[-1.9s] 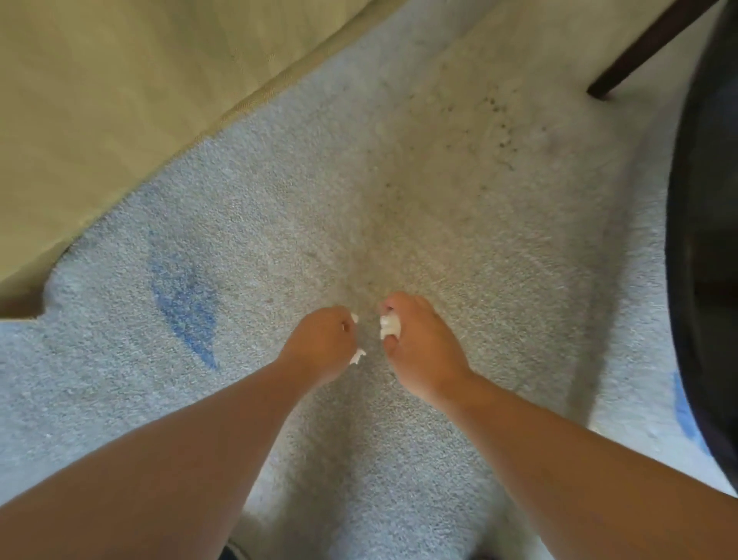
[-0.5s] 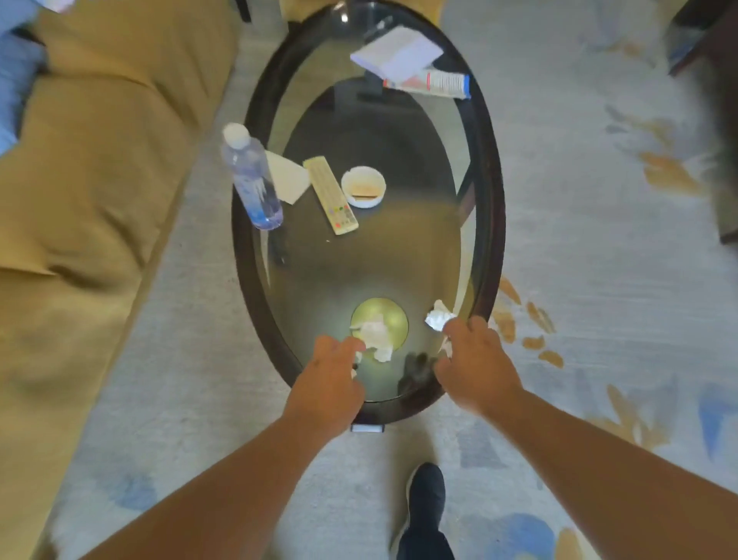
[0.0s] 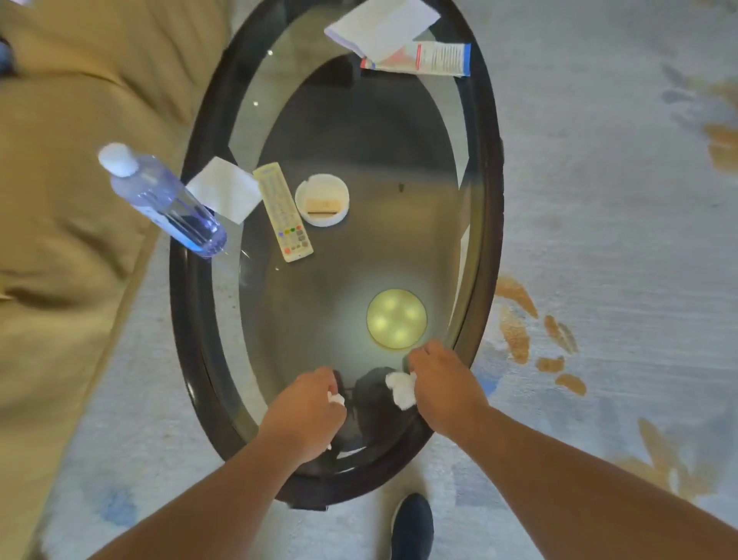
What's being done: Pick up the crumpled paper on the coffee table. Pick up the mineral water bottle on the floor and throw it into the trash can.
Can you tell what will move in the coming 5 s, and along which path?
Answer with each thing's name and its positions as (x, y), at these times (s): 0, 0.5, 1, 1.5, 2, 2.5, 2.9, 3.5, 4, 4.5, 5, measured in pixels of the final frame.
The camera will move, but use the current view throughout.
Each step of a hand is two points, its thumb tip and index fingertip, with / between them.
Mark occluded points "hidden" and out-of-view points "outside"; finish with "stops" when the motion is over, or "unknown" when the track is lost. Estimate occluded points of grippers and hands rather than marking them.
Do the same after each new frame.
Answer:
crumpled white paper: (336, 402) (410, 296) hidden hidden hidden hidden hidden hidden hidden hidden hidden
crumpled white paper: (401, 389) (409, 296) hidden hidden hidden hidden hidden hidden hidden hidden hidden
left hand: (331, 394)/(336, 391) (432, 251)/(452, 268) unknown
right hand: (418, 393)/(406, 363) (375, 309)/(384, 262) unknown

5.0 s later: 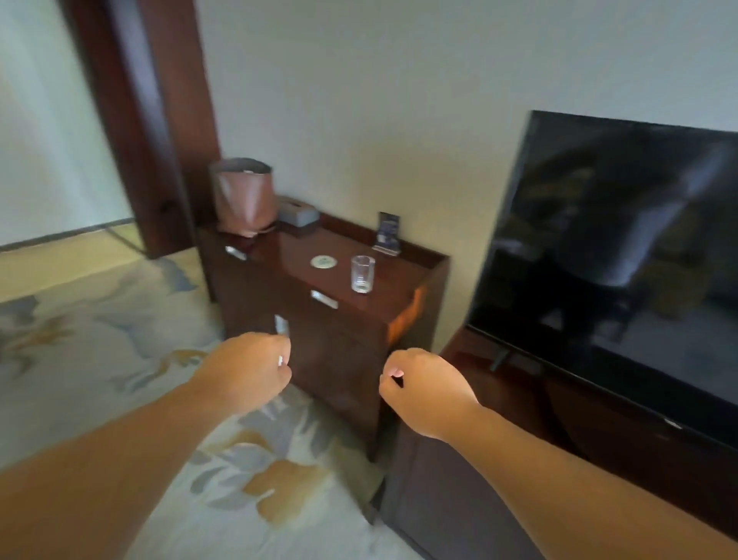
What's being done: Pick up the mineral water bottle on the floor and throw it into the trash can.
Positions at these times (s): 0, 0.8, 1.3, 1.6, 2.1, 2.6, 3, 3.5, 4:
crumpled white paper: (280, 360) (67, 258) (74, 211) (86, 199) (149, 207) (180, 248) (198, 273) (216, 297) (225, 305)
left hand: (281, 362)/(277, 365) (70, 254)/(68, 260) (76, 207)/(77, 211) (85, 195)/(86, 199) (148, 206)/(147, 208) (183, 231)/(183, 233) (207, 271)/(207, 273) (232, 296)/(227, 297) (236, 308)/(236, 307)
right hand: (382, 369)/(383, 374) (142, 241)/(148, 247) (130, 201)/(136, 208) (140, 193)/(138, 194) (165, 203)/(167, 208) (190, 232)/(191, 236) (208, 277)/(213, 280) (223, 311)/(228, 313) (225, 320)/(237, 324)

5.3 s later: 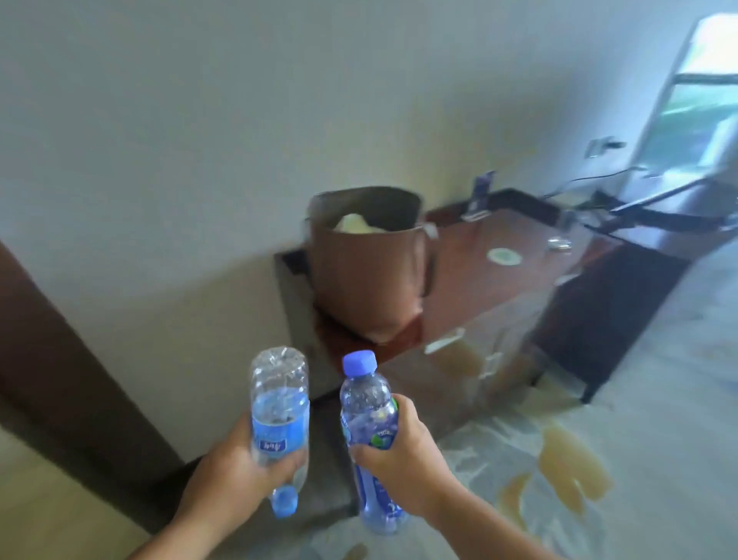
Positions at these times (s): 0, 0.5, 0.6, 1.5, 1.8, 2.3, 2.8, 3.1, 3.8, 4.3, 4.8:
clear water bottle with light blue label: (280, 425) outside outside outside outside outside outside outside outside (736, 156) (686, 184)
plastic bottle with dark blue label and cap: (372, 439) outside outside outside outside outside outside outside outside outside (696, 182)
left hand: (307, 461)/(288, 429) outside outside outside outside outside outside outside outside outside (711, 175)/(702, 172)
right hand: (355, 452)/(375, 416) outside outside outside outside outside outside outside outside outside (715, 171)/(705, 167)

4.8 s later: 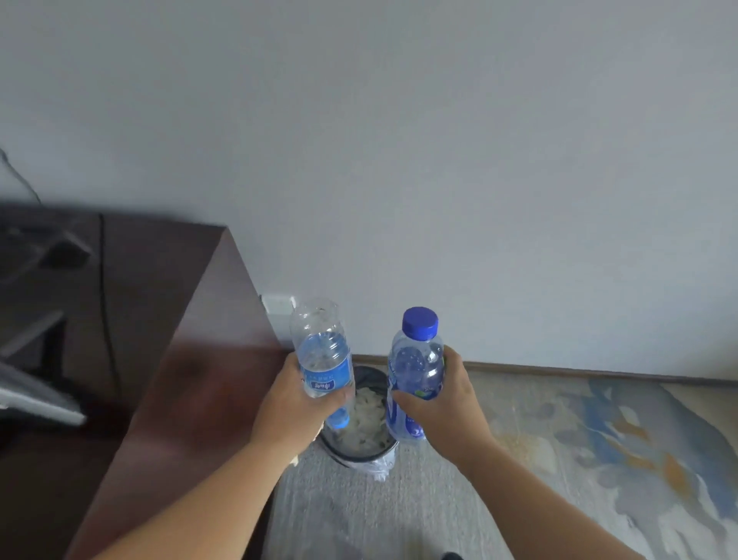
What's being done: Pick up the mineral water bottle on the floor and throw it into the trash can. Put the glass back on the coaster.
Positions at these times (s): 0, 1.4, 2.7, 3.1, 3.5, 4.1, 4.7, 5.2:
clear water bottle with light blue label: (324, 363) (362, 392) stops
plastic bottle with dark blue label and cap: (415, 373) (349, 434) (349, 434) hidden hidden hidden hidden hidden
left hand: (349, 396)/(328, 365) (341, 353)/(320, 336) unknown
right hand: (396, 393)/(426, 348) (396, 350)/(397, 315) unknown

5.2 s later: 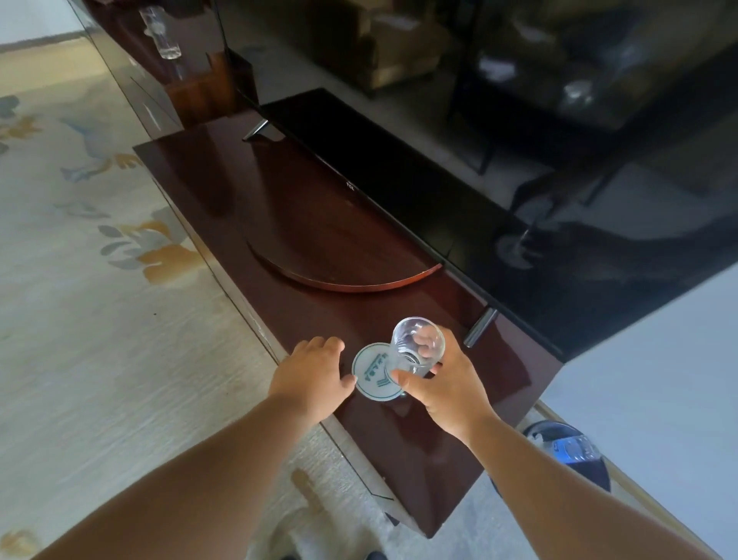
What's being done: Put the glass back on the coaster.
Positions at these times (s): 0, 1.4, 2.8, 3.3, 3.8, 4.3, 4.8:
clear drinking glass: (415, 349) (441, 320) outside outside outside outside outside
round white coaster with green logo: (378, 372) (361, 347) outside outside outside outside outside
left hand: (355, 370)/(341, 340) (352, 327)/(345, 329) outside outside outside outside outside
right hand: (394, 378)/(409, 336) (421, 349)/(437, 304) outside outside outside outside outside

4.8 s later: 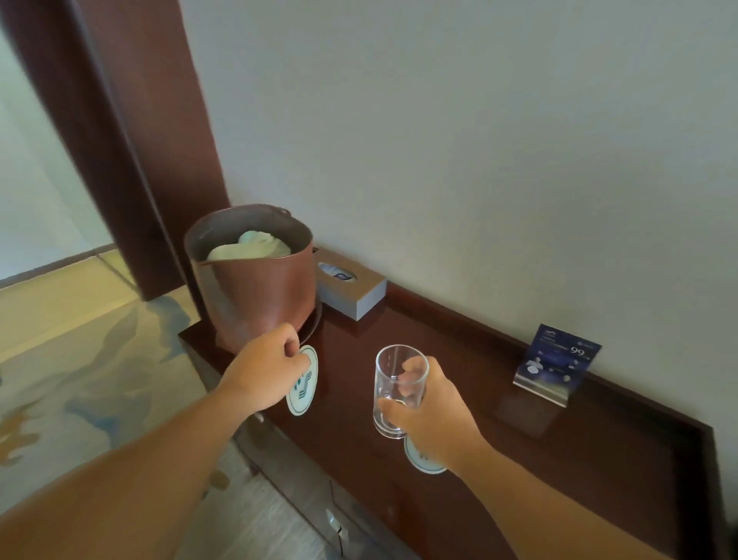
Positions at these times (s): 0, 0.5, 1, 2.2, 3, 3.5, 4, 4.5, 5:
clear drinking glass: (399, 390) (422, 369) (451, 349) (469, 347) (411, 293) (410, 299) stops
round white coaster with green logo: (302, 381) (349, 334) (379, 320) (408, 318) stops
left hand: (301, 353)/(290, 359) (352, 314)/(343, 313) (378, 303)/(372, 302) (398, 327)/(402, 329) (374, 312)/(366, 316) (373, 316)/(366, 321) (402, 338)/(396, 341) (424, 369)/(415, 372) (429, 381)/(420, 387)
right hand: (381, 401)/(400, 366) (401, 372)/(428, 355) (431, 349)/(459, 337) (450, 349)/(474, 338) (397, 294)/(419, 288) (396, 299)/(417, 292) (436, 331)/(461, 319) (487, 352)/(522, 340) (575, 399)/(623, 389)

